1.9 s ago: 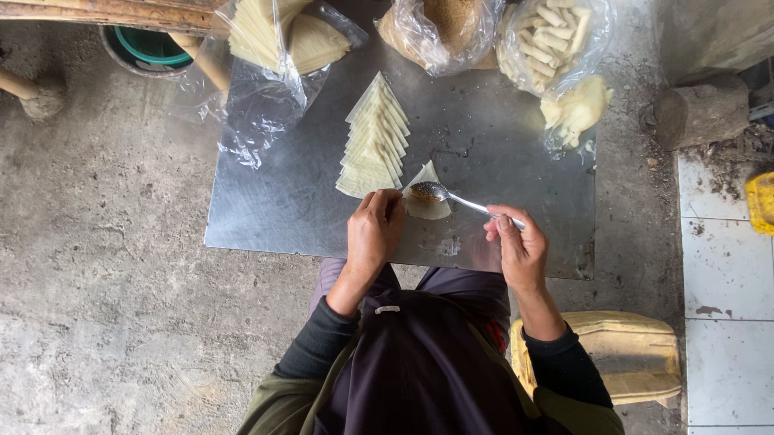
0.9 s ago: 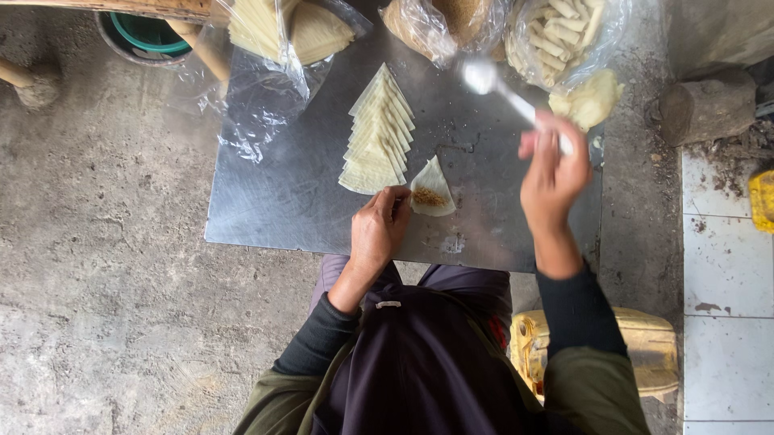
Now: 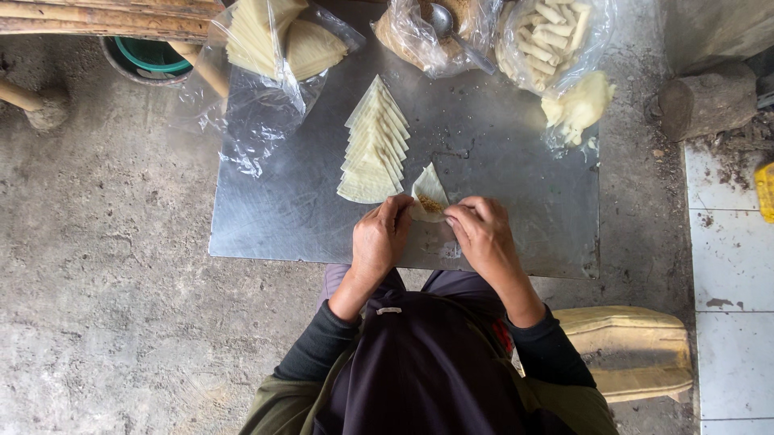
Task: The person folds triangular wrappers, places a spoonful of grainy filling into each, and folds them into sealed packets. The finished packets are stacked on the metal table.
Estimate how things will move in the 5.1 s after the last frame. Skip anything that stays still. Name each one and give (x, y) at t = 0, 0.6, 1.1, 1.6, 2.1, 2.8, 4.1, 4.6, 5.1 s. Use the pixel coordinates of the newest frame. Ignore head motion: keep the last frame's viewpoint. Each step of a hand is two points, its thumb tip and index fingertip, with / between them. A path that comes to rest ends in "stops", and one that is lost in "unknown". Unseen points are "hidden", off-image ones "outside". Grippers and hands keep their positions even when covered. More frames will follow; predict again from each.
pale triangular pastry wrapper: (429, 198) (430, 196) (430, 189) (430, 189) (430, 186) (430, 181) stops
left hand: (409, 210)/(407, 200) (419, 208)/(414, 194) (420, 211)/(420, 200) (423, 223)/(424, 204) (424, 209)/(422, 197) (418, 191)/(417, 184) (421, 184)/(415, 178) (419, 178)/(413, 172) (410, 187)/(415, 173)
right hand: (447, 221)/(449, 213) (452, 210)/(450, 202) (434, 213)/(433, 204) (437, 215)/(431, 206) (436, 202)/(437, 195) (426, 204)/(431, 197) (429, 192)/(433, 186) (432, 189)/(437, 185) (434, 185)/(437, 179)

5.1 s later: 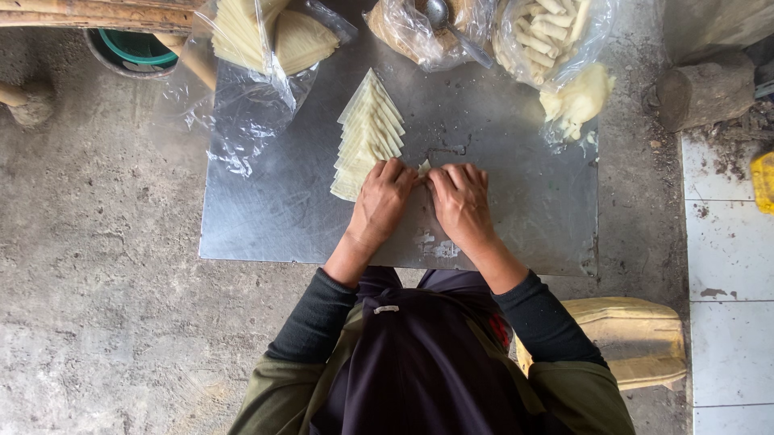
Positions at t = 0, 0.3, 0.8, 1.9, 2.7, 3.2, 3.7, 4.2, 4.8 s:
pale triangular pastry wrapper: (423, 173) (425, 194) (426, 171) hidden hidden hidden hidden hidden hidden
pale triangular pastry wrapper: (354, 176) (354, 176) (354, 176) (354, 176) (360, 174) (360, 173) (398, 152) (451, 142) (431, 171)
pale triangular pastry wrapper: hidden hidden hidden hidden hidden hidden (367, 165) (395, 158) (375, 171)
left hand: (406, 184)/(411, 169) (408, 204)/(414, 192) (369, 184)/(363, 165) (348, 176)/(337, 175) (355, 171)/(347, 167) (347, 170)/(341, 166) (345, 170)/(341, 167) (392, 190)/(386, 177) (348, 184)/(349, 173)
right hand: (431, 182)/(433, 175) (434, 216)/(432, 201) (419, 194)/(432, 141) (413, 164)/(415, 145) (372, 186)/(372, 182) (369, 181)/(371, 179) (421, 134)/(417, 136) (467, 121)/(464, 123) (425, 185)/(429, 182)

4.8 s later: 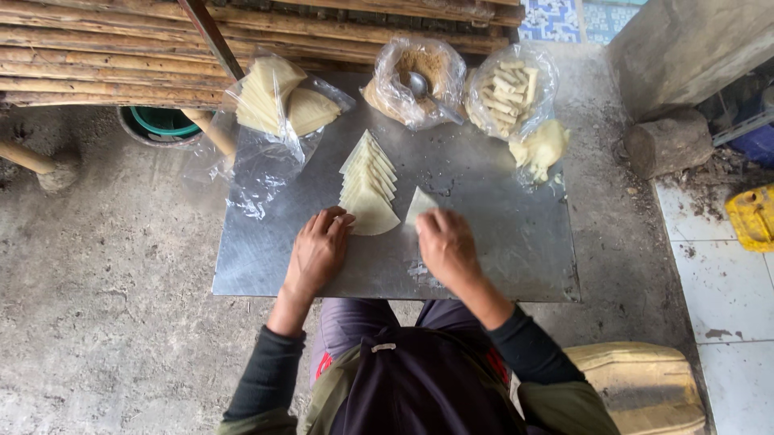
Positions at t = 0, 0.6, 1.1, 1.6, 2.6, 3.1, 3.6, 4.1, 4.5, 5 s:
metal spoon: (435, 103) (435, 103) (435, 99) (460, 94) (459, 234) (444, 242) (492, 122) (441, 99) stops
pale triangular pastry wrapper: (420, 207) (417, 224) (412, 228) stops
left hand: (348, 228)/(349, 218) (401, 233)/(392, 221) (388, 232)/(386, 223) (393, 234)/(389, 226) (393, 234)/(389, 225) (392, 236)/(390, 226) (394, 233)/(390, 225) (397, 236)/(393, 229) (398, 243)/(395, 232) (405, 244)/(402, 234)
right hand: (419, 227)/(422, 225) (445, 201)/(454, 184) (439, 102)/(439, 92) (485, 97)/(476, 91) (492, 244)/(482, 237) (469, 266)/(465, 257) (517, 140)/(512, 130) (463, 176)/(470, 158) (436, 254)/(438, 246) (434, 247)/(434, 239)

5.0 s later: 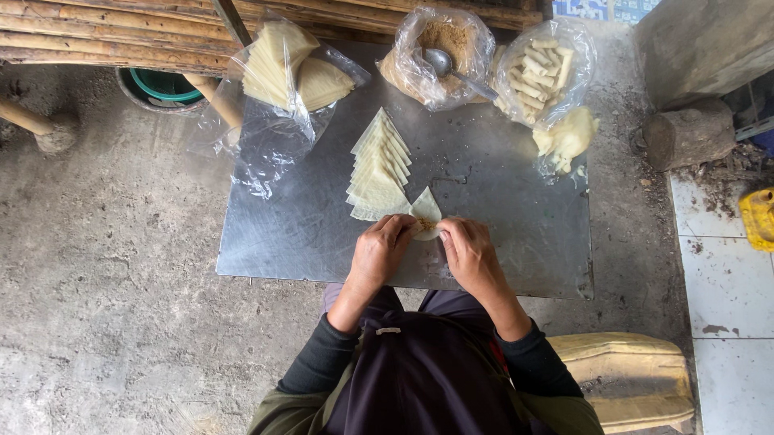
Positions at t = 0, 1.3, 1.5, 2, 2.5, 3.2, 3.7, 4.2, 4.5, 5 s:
pale triangular pastry wrapper: (424, 217) (423, 209) (422, 208) (430, 227) (430, 227) (428, 225) (430, 225) (428, 224) (425, 216) (432, 199)
left hand: (413, 229)/(410, 219) (410, 236)/(420, 218) (419, 243)/(419, 221) (421, 241)/(421, 232) (422, 226)/(418, 217) (420, 238)/(414, 227) (420, 233)/(417, 228) (419, 238)/(417, 222) (419, 217)/(416, 212) (417, 193)/(419, 182)
right hand: (442, 233)/(442, 225) (428, 239)/(428, 226) (428, 230)/(426, 222) (437, 240)/(438, 235) (428, 252)/(432, 243) (426, 244)/(433, 238) (428, 241)/(433, 233) (431, 236)/(434, 227) (430, 238)/(437, 209) (434, 215)/(440, 179)

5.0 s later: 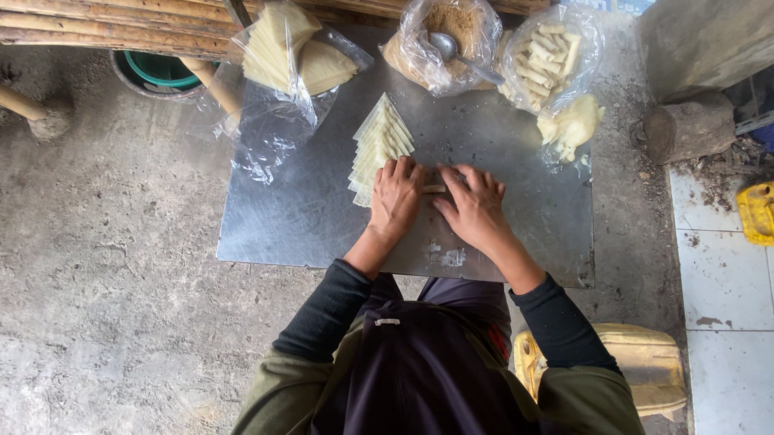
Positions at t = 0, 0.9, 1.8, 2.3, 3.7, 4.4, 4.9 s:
metal spoon: (468, 63) (468, 63) (468, 63) (468, 63) (464, 58) (490, 65) (489, 196)
pale triangular pastry wrapper: (433, 188) hidden (561, 76) stops
pale triangular pastry wrapper: (375, 172) (375, 172) (379, 172) (476, 146) (437, 208) stops
left hand: (418, 182)/(420, 171) (357, 198)/(350, 195) (346, 202)/(353, 183) (358, 194)/(358, 184) (413, 216)/(408, 210) (411, 213)/(405, 207) (408, 213)/(402, 207)
right hand: (435, 204)/(442, 168) (553, 57)/(565, 30) (384, 181)/(384, 179) (475, 133)/(474, 135) (466, 74)/(466, 61) (518, 74)/(511, 67) (530, 198)/(522, 197)

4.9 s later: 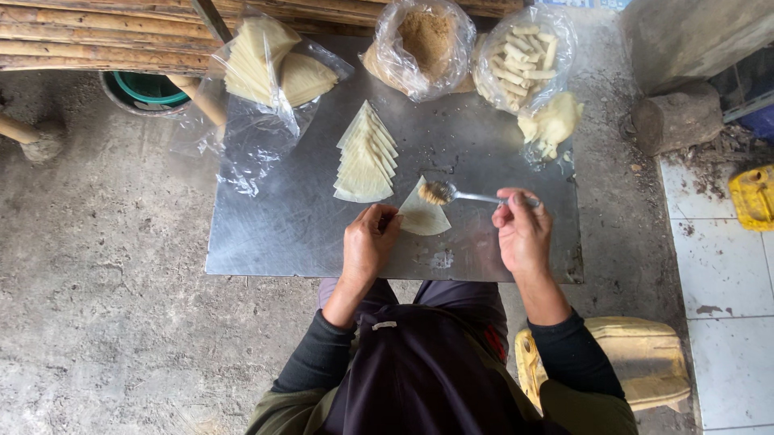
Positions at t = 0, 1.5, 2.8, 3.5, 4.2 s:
metal spoon: (478, 197) (508, 101) (446, 69) stops
left hand: (398, 217)/(392, 211) (398, 217)/(396, 210) (411, 228)/(410, 216) (413, 226)/(415, 215) (411, 231)/(417, 215)
right hand: (519, 197)/(511, 195) (531, 116)/(525, 106) (446, 225)/(446, 220) (430, 227)/(429, 217) (428, 235)/(429, 221)

